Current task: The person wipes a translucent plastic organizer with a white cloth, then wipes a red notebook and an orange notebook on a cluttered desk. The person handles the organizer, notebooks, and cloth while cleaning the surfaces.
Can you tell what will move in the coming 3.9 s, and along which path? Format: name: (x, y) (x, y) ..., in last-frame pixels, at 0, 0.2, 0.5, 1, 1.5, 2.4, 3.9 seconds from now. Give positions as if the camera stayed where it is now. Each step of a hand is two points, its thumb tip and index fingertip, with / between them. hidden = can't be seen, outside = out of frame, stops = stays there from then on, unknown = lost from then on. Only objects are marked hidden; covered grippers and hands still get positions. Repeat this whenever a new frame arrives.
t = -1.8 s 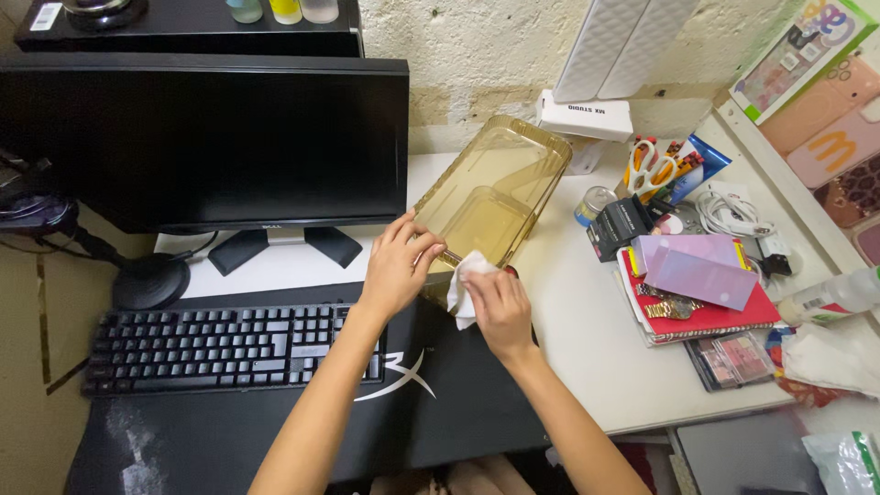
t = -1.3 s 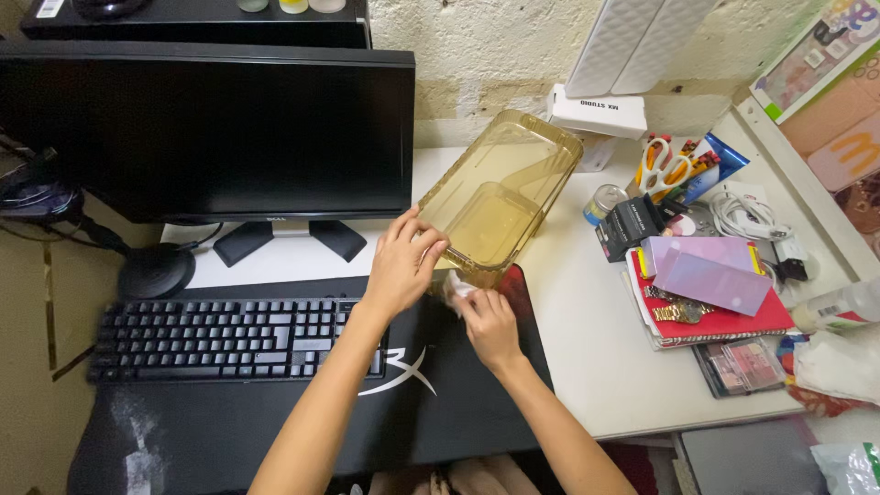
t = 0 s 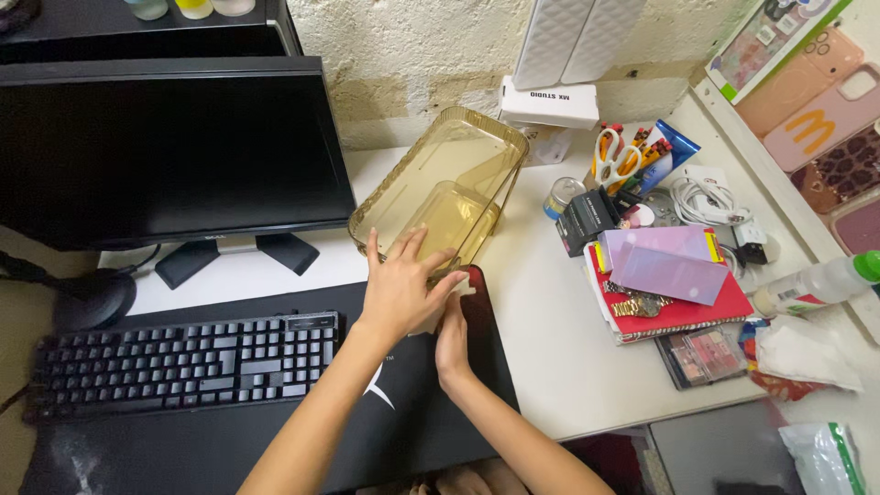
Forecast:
translucent amber plastic organizer: (440, 199) (441, 200) (444, 197) (457, 196) (483, 219) (485, 188) (414, 91)
white cloth: (451, 293) (436, 312) (440, 308) (489, 253) (528, 219) (546, 149) (502, 122)
left hand: (463, 278)/(452, 252) (457, 274)/(447, 253) (452, 275)/(445, 254) (472, 277)/(463, 256) (480, 235)/(456, 199) (444, 193)/(440, 194) (430, 105)/(406, 119)
right hand: (457, 293)/(448, 278) (468, 283)/(443, 275) (475, 278)/(450, 272) (515, 226)/(498, 216) (514, 221)/(512, 197) (547, 156)/(540, 145) (505, 99)/(502, 81)

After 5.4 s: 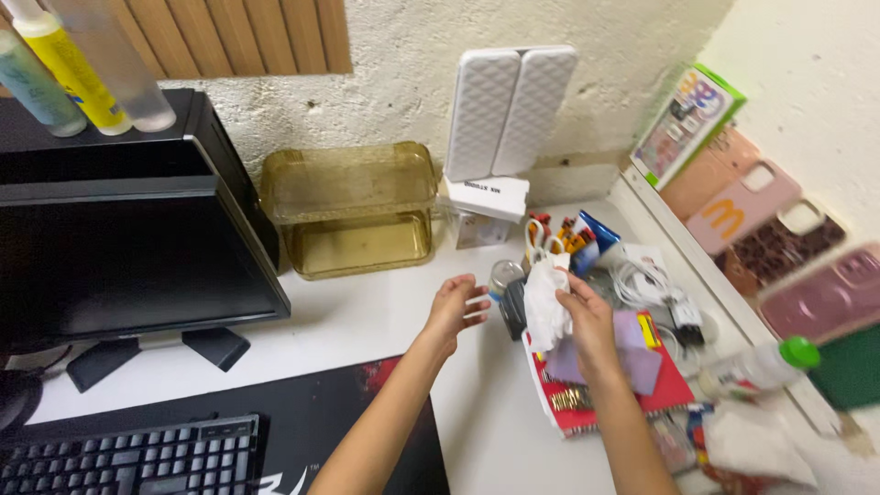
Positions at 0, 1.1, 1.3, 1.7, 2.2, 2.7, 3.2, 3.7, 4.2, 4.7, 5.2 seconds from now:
white cloth: (546, 302) (648, 429) (647, 418) (643, 419) (627, 406) (553, 421) (519, 494) outside (556, 437) (616, 393) (612, 397)
lilac box: (626, 367) (626, 367) (626, 367) (604, 371) (585, 351) (497, 354) (488, 389) (497, 398) (520, 418) stops
lilac box: (626, 329) (626, 329) (626, 329) (626, 329) (626, 329) (626, 329) (626, 329) (626, 329) (626, 329) (592, 335) (584, 341)
left hand: (470, 279)/(471, 279) (531, 389)/(524, 381) (546, 379)/(532, 368) (569, 369)/(542, 354) (526, 338)/(523, 332) (439, 322)/(436, 321) (449, 340)/(446, 343) (467, 361)/(462, 347) (495, 341)/(487, 328) (549, 350)/(531, 333) (536, 347)/(518, 333)
right hand: (558, 293)/(554, 270) (659, 421)/(673, 400) (659, 408)/(674, 389) (648, 389)/(644, 375) (638, 369)/(633, 357) (555, 388)/(553, 367) (515, 453)/(508, 439) (515, 467)/(508, 455) (555, 412)/(546, 392) (622, 364)/(634, 331) (617, 369)/(629, 332)

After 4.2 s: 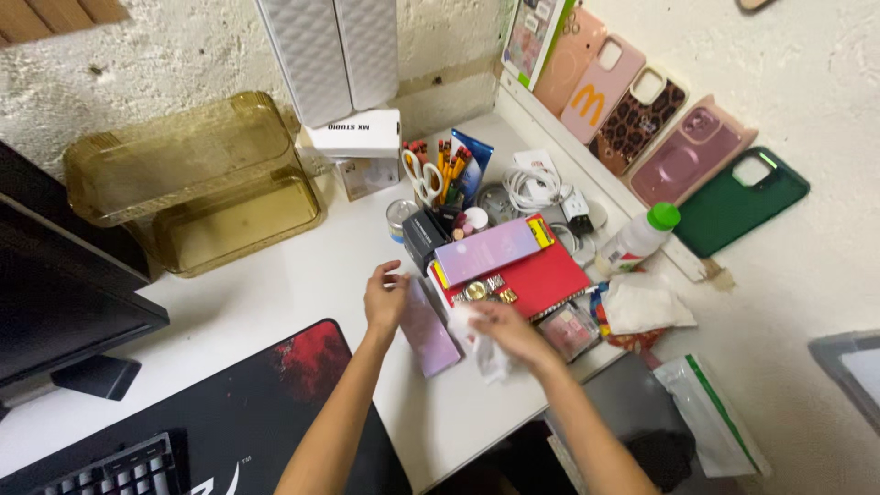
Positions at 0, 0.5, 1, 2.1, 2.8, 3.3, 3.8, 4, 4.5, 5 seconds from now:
white cloth: (481, 346) (533, 290) (525, 295) (413, 402) (417, 425) (425, 433) (462, 372) (495, 328) (530, 282) (528, 279)
lilac box: (487, 250) (488, 244) (479, 251) (393, 309) (421, 318) (420, 319) (428, 325) stops
yellow Mongol pencil box: (540, 232) (540, 232) (540, 232) (540, 232) (540, 232) (540, 232) (540, 232) (540, 232) (487, 247) (485, 247)
left hand: (406, 276)/(398, 265) (456, 270)/(439, 258) (440, 270)/(425, 262) (363, 286)/(348, 273) (403, 291)/(391, 270) (399, 290)/(388, 269) (419, 274)/(405, 255) (431, 270)/(418, 258) (443, 271)/(427, 265) (445, 273)/(427, 265)
right hand: (475, 324)/(465, 309) (531, 263)/(539, 228) (524, 269)/(530, 231) (419, 381)/(437, 333) (428, 393)/(444, 355) (432, 399)/(448, 360) (476, 343)/(478, 306) (509, 299)/(510, 267) (533, 254)/(549, 223) (535, 252)/(536, 220)

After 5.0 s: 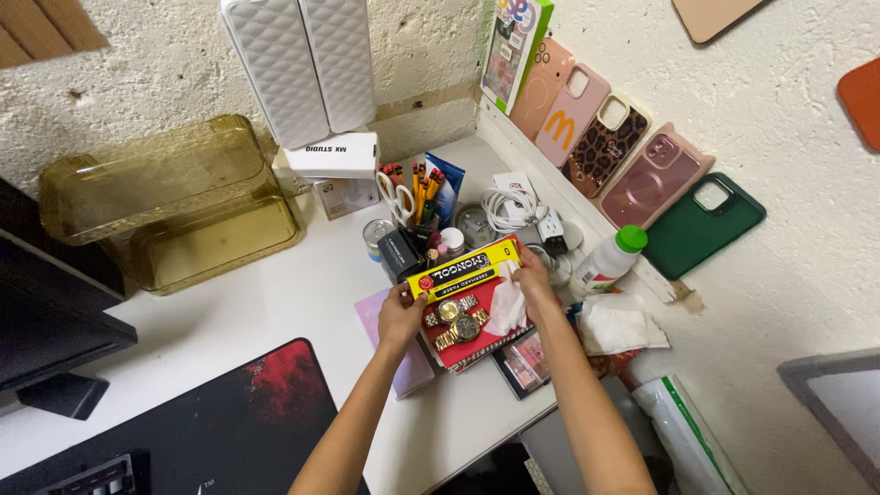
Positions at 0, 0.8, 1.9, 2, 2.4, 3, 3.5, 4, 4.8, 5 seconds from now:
white cloth: (507, 302) (454, 330) (379, 473) (381, 474) (401, 470) (468, 400) (494, 374) (498, 372) (415, 385) (384, 401)
yellow Mongol pencil box: (463, 271) (392, 284) (353, 364) (356, 363) (360, 367) stops
gold watch with dark dial: (465, 327) (465, 327) (465, 327) (465, 327) (465, 327) (465, 327) (459, 324) (456, 325) (363, 314) (338, 324)
left hand: (424, 296)/(408, 287) (335, 294)/(324, 284) (348, 362)/(329, 331) (351, 363)/(333, 334) (356, 361)/(332, 335) (406, 332)/(393, 315) (444, 352)/(429, 336) (440, 345)/(429, 336) (347, 311)/(346, 296) (325, 310)/(325, 296)
right hand: (514, 276)/(516, 244) (460, 297)/(470, 260) (388, 438)/(403, 401) (392, 437)/(406, 401) (412, 431)/(422, 400) (485, 353)/(476, 338) (483, 312)/(491, 310) (481, 314)/(490, 314) (388, 320)/(398, 313) (354, 336)/(366, 326)

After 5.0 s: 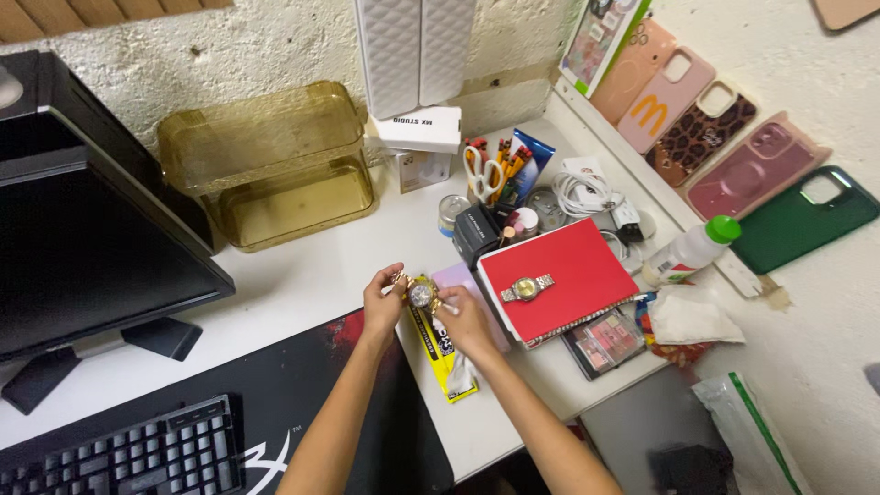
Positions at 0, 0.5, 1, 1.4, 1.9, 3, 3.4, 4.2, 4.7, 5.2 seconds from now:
white cloth: (461, 371) (450, 375) (455, 382) (467, 376) (537, 349) (551, 333) (520, 327) (431, 296) (433, 292) (468, 279)
silver watch with gold dial: (525, 289) (525, 289) (525, 289) (525, 289) (525, 289) (519, 285) (479, 277) (432, 325) (435, 324) (446, 333)
left hand: (404, 280)/(402, 267) (400, 281)/(401, 274) (411, 278)/(408, 273) (410, 268)/(405, 261) (481, 281)/(474, 279) (517, 300)/(499, 286) (487, 294)/(477, 268) (436, 321)/(412, 309) (434, 324)/(414, 317) (452, 300)/(438, 297)
right hand: (435, 307)/(444, 298) (429, 314)/(431, 301) (423, 322)/(427, 316) (430, 316)/(437, 302) (517, 283)/(522, 277) (527, 276)/(537, 268) (488, 273)/(495, 262) (426, 310)/(429, 298) (429, 304)/(427, 294) (464, 283)/(462, 273)

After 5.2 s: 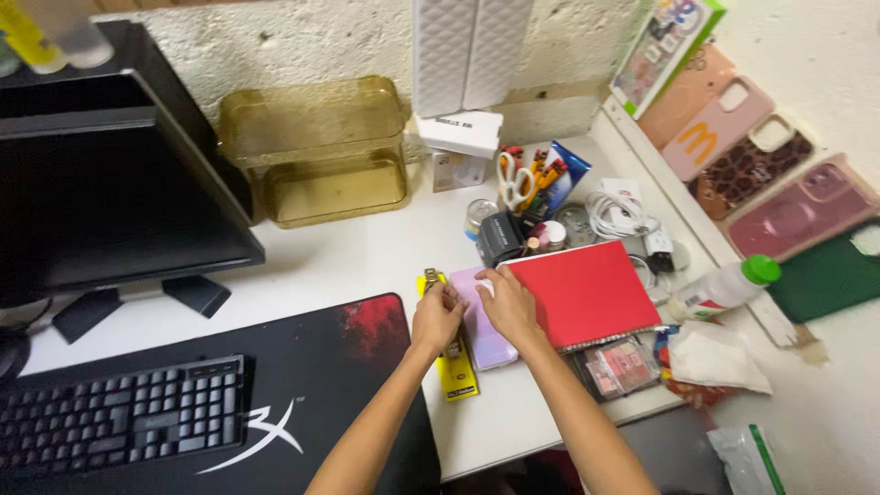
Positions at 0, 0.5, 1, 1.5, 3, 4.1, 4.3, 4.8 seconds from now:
white cloth: (484, 286) (600, 359) (636, 368) (636, 345) (398, 268) (354, 305) (369, 288) (307, 301)
red notebook: (580, 293) (573, 297) (571, 298) (566, 293) (337, 318) (350, 320) stops
left hand: (466, 305)/(452, 299) (528, 312)/(503, 288) (535, 303)/(491, 278) (525, 294)/(494, 295) (283, 318)/(279, 312) (293, 343)/(281, 308) (293, 361)/(281, 307) (293, 363)/(284, 306)
right hand: (479, 289)/(479, 279) (588, 297)/(610, 279) (621, 305)/(648, 306) (646, 284)/(645, 292) (403, 277)/(396, 258) (340, 327)/(359, 293) (353, 309)/(376, 274) (293, 312)/(314, 277)

